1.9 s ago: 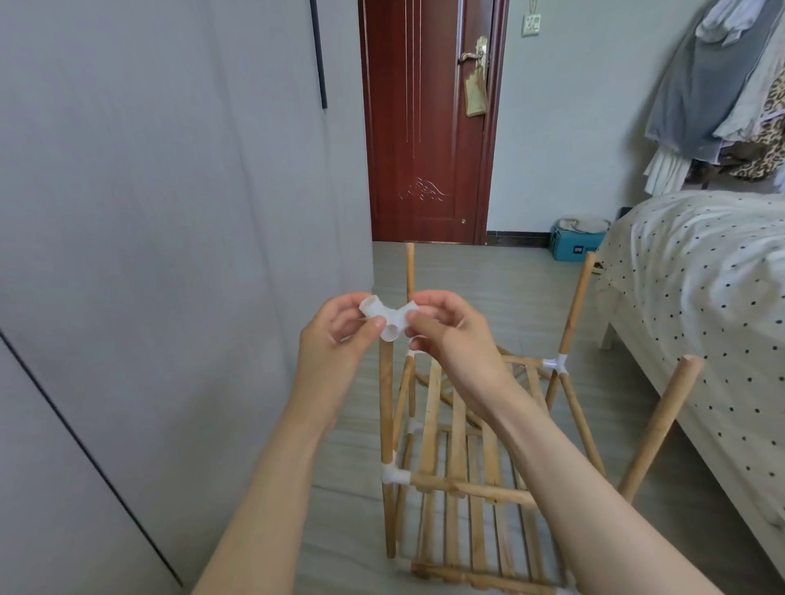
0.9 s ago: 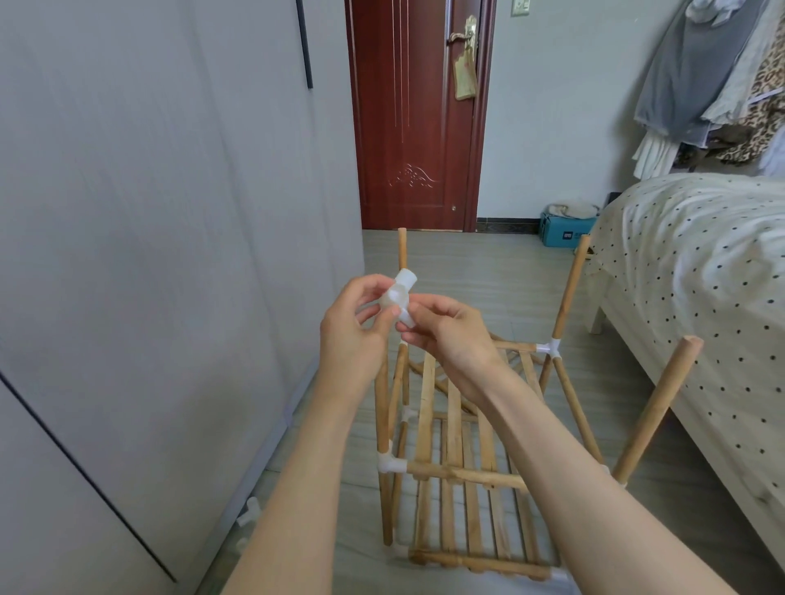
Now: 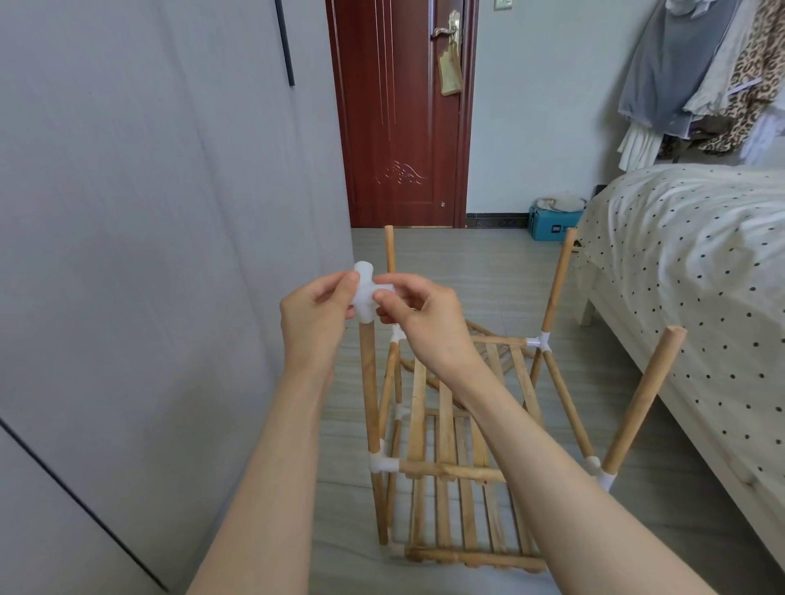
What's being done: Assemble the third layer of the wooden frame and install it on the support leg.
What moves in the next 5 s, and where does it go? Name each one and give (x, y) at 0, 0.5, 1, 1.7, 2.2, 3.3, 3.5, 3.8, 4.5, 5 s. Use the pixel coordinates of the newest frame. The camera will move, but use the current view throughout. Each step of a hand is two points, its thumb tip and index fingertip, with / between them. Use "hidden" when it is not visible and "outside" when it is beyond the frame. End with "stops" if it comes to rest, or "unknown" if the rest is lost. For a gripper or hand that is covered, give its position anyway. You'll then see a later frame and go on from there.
white three-way plastic connector: (365, 292) (368, 301) (369, 313) (372, 315) (370, 310) (345, 301) (297, 290) (262, 280) hidden hidden
wooden rack frame with legs: (464, 411) (464, 411) (464, 411) (464, 411) (464, 411) (443, 396) (407, 387) (358, 420) stops
left hand: (352, 272)/(354, 265) (354, 283)/(358, 278) (354, 295)/(395, 310) (358, 298)/(392, 308) (353, 293)/(373, 308) (482, 499)/(494, 445) (436, 476)/(442, 428) (433, 483)/(441, 460) (522, 447)/(518, 423) (496, 387)/(486, 371)
right hand: (377, 293)/(372, 279) (379, 294)/(372, 287) (383, 307)/(374, 300) (383, 312)/(374, 303) (389, 322)/(393, 288) (579, 444)/(576, 456) (525, 429)/(524, 442) (488, 434)/(480, 428) (554, 450)/(559, 430) (556, 445)/(559, 436)

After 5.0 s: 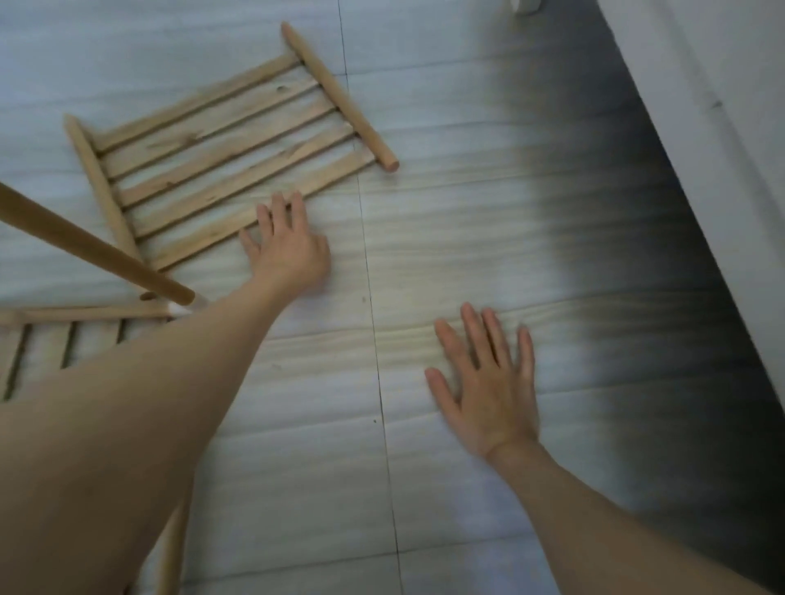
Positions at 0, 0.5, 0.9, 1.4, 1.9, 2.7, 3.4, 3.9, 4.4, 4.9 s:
wooden rack frame with legs: (80, 313) (80, 313) (80, 313) (80, 313) (80, 313) (80, 313) outside outside outside outside
slatted wooden shelf panel: (231, 159) (341, 148) (364, 244) (412, 510) outside hidden hidden hidden hidden hidden
left hand: (314, 232)/(290, 191) (373, 225)/(373, 180) (370, 346)/(384, 294) (392, 582)/(422, 503) outside outside unknown
right hand: (432, 367)/(444, 327) (435, 365)/(445, 325) (441, 358)/(446, 314) (478, 513)/(476, 505) outside outside unknown

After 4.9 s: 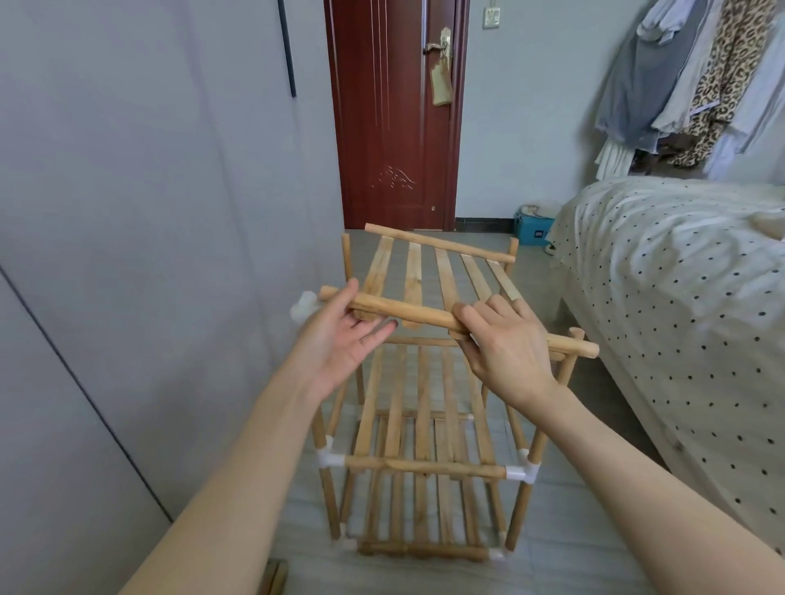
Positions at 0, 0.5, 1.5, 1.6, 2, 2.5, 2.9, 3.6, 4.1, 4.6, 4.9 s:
white three-way plastic connector: (305, 308) (305, 308) (316, 312) (319, 313) (320, 314) (319, 315) (315, 303) (324, 315) (352, 350) (385, 366) (391, 369)
wooden rack frame with legs: (423, 405) (423, 405) (423, 405) (423, 405) (423, 405) (423, 405) (423, 405) (422, 409) (429, 424) (442, 434) (441, 433)
slatted wooden shelf panel: (442, 282) (442, 297) (428, 328) (428, 326) (424, 325) (420, 316) (422, 319) (433, 324) (419, 301) stops
left hand: (355, 279)/(372, 291) (374, 305)/(382, 308) (297, 291)/(314, 292) (299, 292)/(315, 292) (305, 291)/(320, 294) (314, 293)/(314, 292) (360, 320)/(364, 307) (349, 301)/(359, 302) (357, 296)/(365, 331) (384, 317)/(388, 323) (392, 313)/(397, 321)
right hand: (460, 326)/(463, 320) (441, 326)/(445, 312) (431, 324)/(433, 320) (431, 321)/(432, 317) (425, 318)/(426, 316) (422, 325)/(422, 315) (428, 333)/(428, 311) (516, 308)/(498, 326) (527, 296)/(520, 308) (541, 287)/(530, 290) (542, 284)/(530, 292)

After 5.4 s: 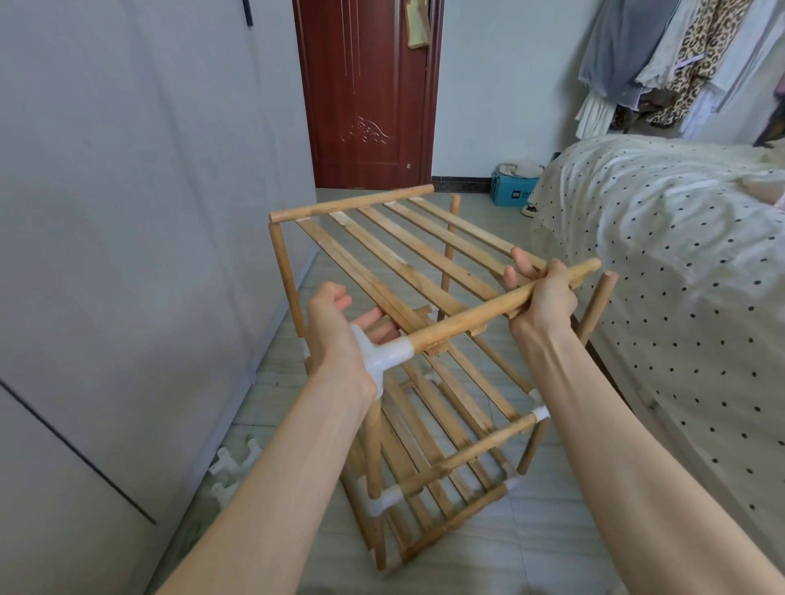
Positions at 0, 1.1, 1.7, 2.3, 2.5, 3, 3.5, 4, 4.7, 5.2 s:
white three-way plastic connector: (380, 357) (376, 346) (376, 331) (357, 307) (341, 281) (346, 267) (318, 269) (341, 269) (331, 272) (322, 275)
wooden rack frame with legs: (429, 411) (434, 405) (425, 412) (422, 388) (418, 369) (417, 352) (409, 350) (411, 350) (400, 354) (408, 350)
slatted wooden shelf panel: (411, 255) (425, 268) (426, 271) (426, 265) (431, 252) (431, 244) (430, 242) (439, 244) stops
left hand: (348, 289)/(362, 291) (373, 296)/(376, 293) (349, 445)/(368, 416) (369, 422)/(366, 426) (350, 384)/(341, 395) (349, 362)/(346, 367) (343, 349)/(336, 367) (358, 342)/(350, 368) (234, 499)/(224, 470) (306, 470)/(303, 471)
right hand: (546, 262)/(538, 265) (547, 273)/(531, 281) (490, 340)/(459, 359) (397, 465)/(388, 444) (380, 434)/(378, 422) (378, 415)/(375, 403) (371, 415)/(367, 402) (379, 415)/(374, 400) (382, 411)/(382, 396) (377, 415)/(373, 393)

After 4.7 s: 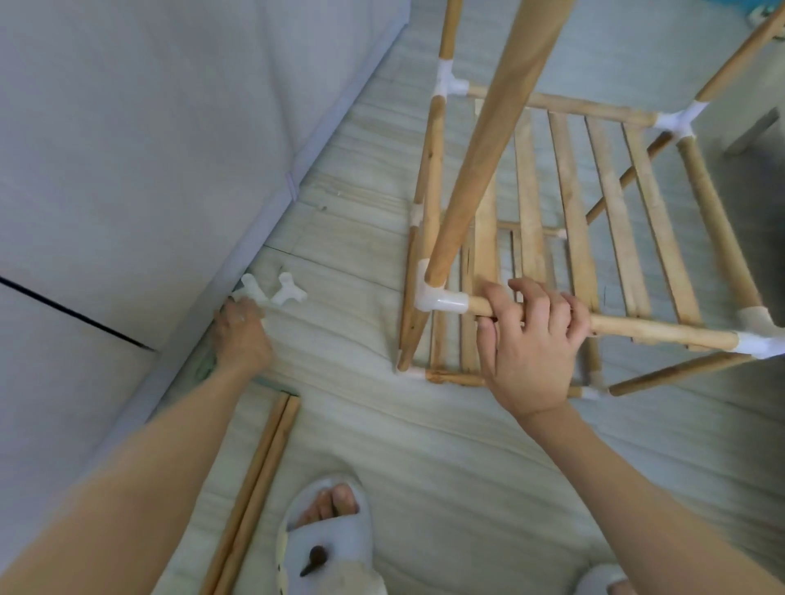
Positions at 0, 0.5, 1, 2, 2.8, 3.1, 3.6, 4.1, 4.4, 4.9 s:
wooden rack frame with legs: (564, 215) (584, 209) outside stops
left hand: (258, 340)/(249, 303) (350, 342)/(345, 342) (622, 221)/(620, 240) outside unknown
right hand: (492, 306)/(496, 279) (479, 308)/(480, 268) (714, 308)/(743, 263) unknown

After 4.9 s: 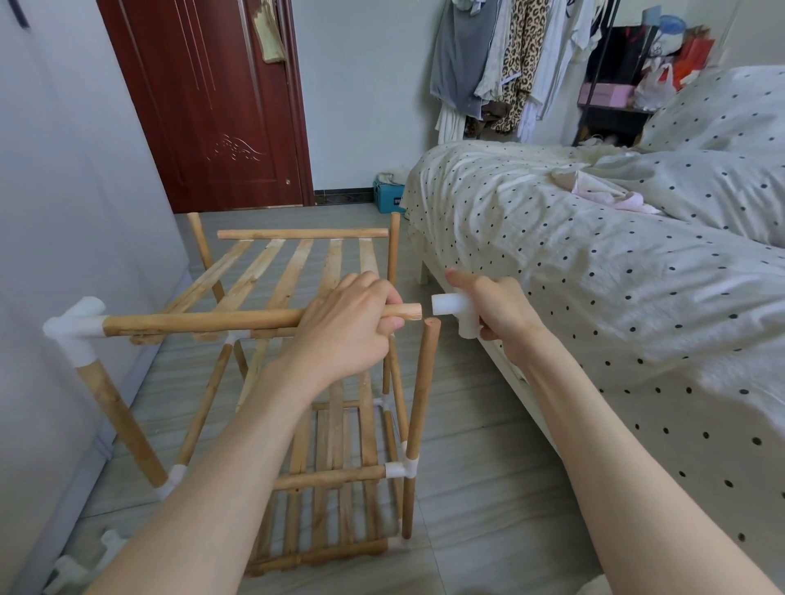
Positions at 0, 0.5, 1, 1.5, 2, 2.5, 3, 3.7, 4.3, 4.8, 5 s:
wooden rack frame with legs: (316, 409) (316, 409) (316, 409) (316, 409) (316, 409) (316, 409) (316, 409) (316, 409) (316, 409) (293, 399) (294, 402)
slatted wooden shelf panel: (288, 277) (286, 275) (284, 272) (280, 270) (286, 270) (290, 278) (291, 279) (293, 277) (292, 301) (294, 306) (295, 300)
white three-way plastic connector: (457, 310) (439, 305) (426, 302) (423, 299) (430, 294) (431, 300) (431, 312) (426, 317) (422, 327) (408, 329) (423, 316)
left hand: (403, 308)/(405, 298) (394, 300)/(396, 290) (393, 296)/(398, 285) (390, 292)/(403, 274) (397, 289)/(412, 271) (402, 293)/(419, 274) (389, 307)/(386, 311) (375, 309)/(365, 314) (371, 314)/(363, 320) (130, 294)/(122, 261) (63, 301)/(102, 303)
right hand: (445, 271)/(460, 297) (426, 263)/(444, 283) (428, 271)/(426, 287) (423, 264)/(415, 284) (423, 248)/(413, 282) (434, 250)/(426, 281) (428, 267)/(411, 299) (412, 252)/(396, 287) (410, 264)/(408, 290) (405, 272)/(399, 291) (426, 259)/(412, 280)

